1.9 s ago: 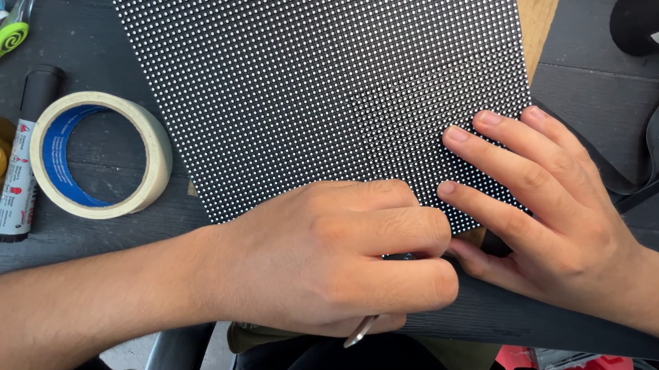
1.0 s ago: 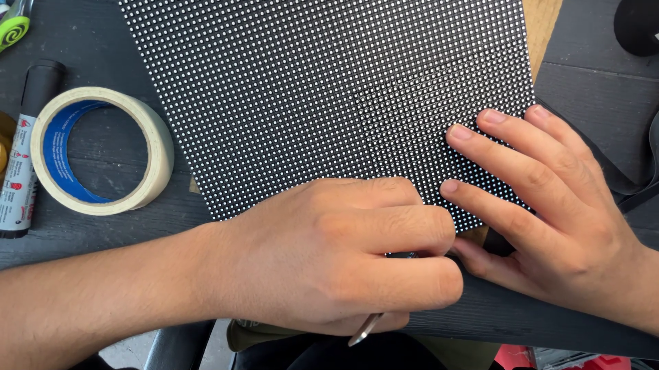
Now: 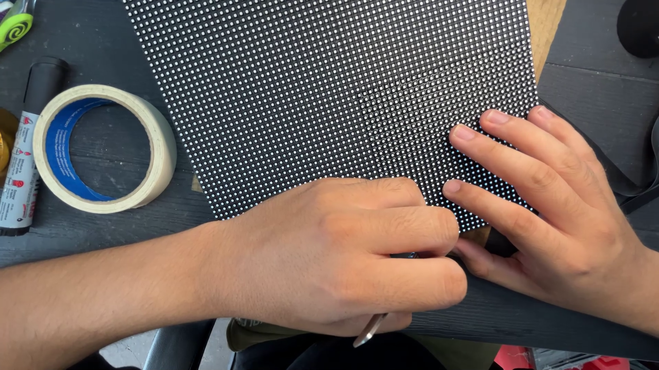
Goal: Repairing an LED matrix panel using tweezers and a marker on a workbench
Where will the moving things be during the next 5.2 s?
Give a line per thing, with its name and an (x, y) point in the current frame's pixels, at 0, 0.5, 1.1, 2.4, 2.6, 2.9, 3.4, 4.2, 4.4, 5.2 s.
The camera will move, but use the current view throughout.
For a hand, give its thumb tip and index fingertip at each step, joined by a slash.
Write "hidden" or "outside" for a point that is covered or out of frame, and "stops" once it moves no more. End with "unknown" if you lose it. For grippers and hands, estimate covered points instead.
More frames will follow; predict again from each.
silver metal tweezers: (390, 302) (392, 304) (383, 293) hidden hidden hidden outside (39, 331) (38, 359) (389, 218)
black curved-tip tweezers: hidden hidden hidden hidden hidden outside outside hidden hidden (646, 199)
left hand: (434, 270)/(415, 284) (436, 274)/(417, 285) (412, 284)/(437, 288) unknown
right hand: (450, 235)/(453, 186) (450, 237)/(453, 185) (457, 247)/(455, 191) (473, 292)/(477, 250) (477, 306)/(483, 264) (479, 318)/(491, 276) (499, 313)/(521, 274) (543, 290)/(599, 253) (632, 263)/(648, 244) (657, 200)/(632, 184)

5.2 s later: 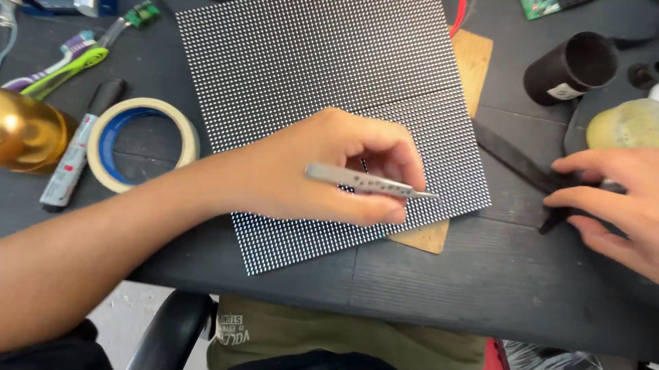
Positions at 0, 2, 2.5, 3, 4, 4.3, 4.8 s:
silver metal tweezers: (371, 183) (345, 171) (351, 165) (358, 195) (352, 212) (352, 203) (353, 241)
black curved-tip tweezers: (564, 211) (553, 181) (502, 221) (443, 231) (427, 223) (439, 232) (444, 257)
left hand: (405, 215)/(409, 201) (369, 184)/(366, 170) (363, 189)/(369, 180) (363, 207)/(373, 200) (366, 213)/(368, 206) (395, 211)/(407, 199) (393, 232)/(371, 247)
right hand: (574, 213)/(553, 200) (582, 267)/(556, 204) (509, 221)/(518, 207) (458, 235)/(447, 213) (440, 233)/(427, 213) (449, 248)/(436, 225) (446, 265)/(436, 242)

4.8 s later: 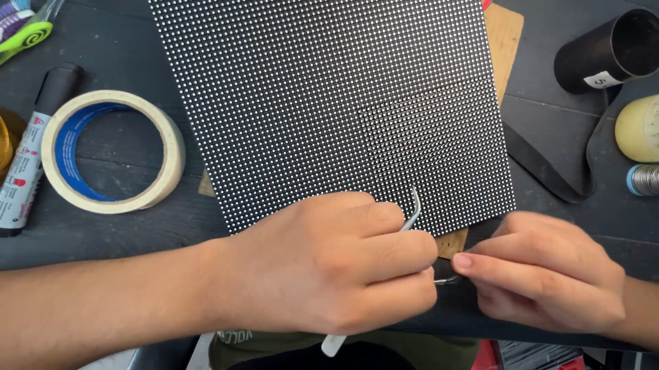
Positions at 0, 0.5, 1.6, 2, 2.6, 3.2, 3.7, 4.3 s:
silver metal tweezers: (378, 272) (325, 303) (358, 203) (375, 177) (376, 224) (367, 233) stops
black curved-tip tweezers: (476, 277) (493, 243) (456, 236) (459, 238) (457, 238) (450, 236) stops
left hand: (429, 265)/(399, 278) (408, 296)/(417, 302) (380, 202)/(404, 210) (416, 185)/(427, 191) (404, 226)/(394, 214) (392, 236)/(382, 234) stops
right hand: (474, 283)/(464, 258) (495, 242)/(486, 219) (463, 245)/(452, 216) (462, 249)/(449, 219) (468, 251)/(459, 220) (467, 251)/(451, 224) stops

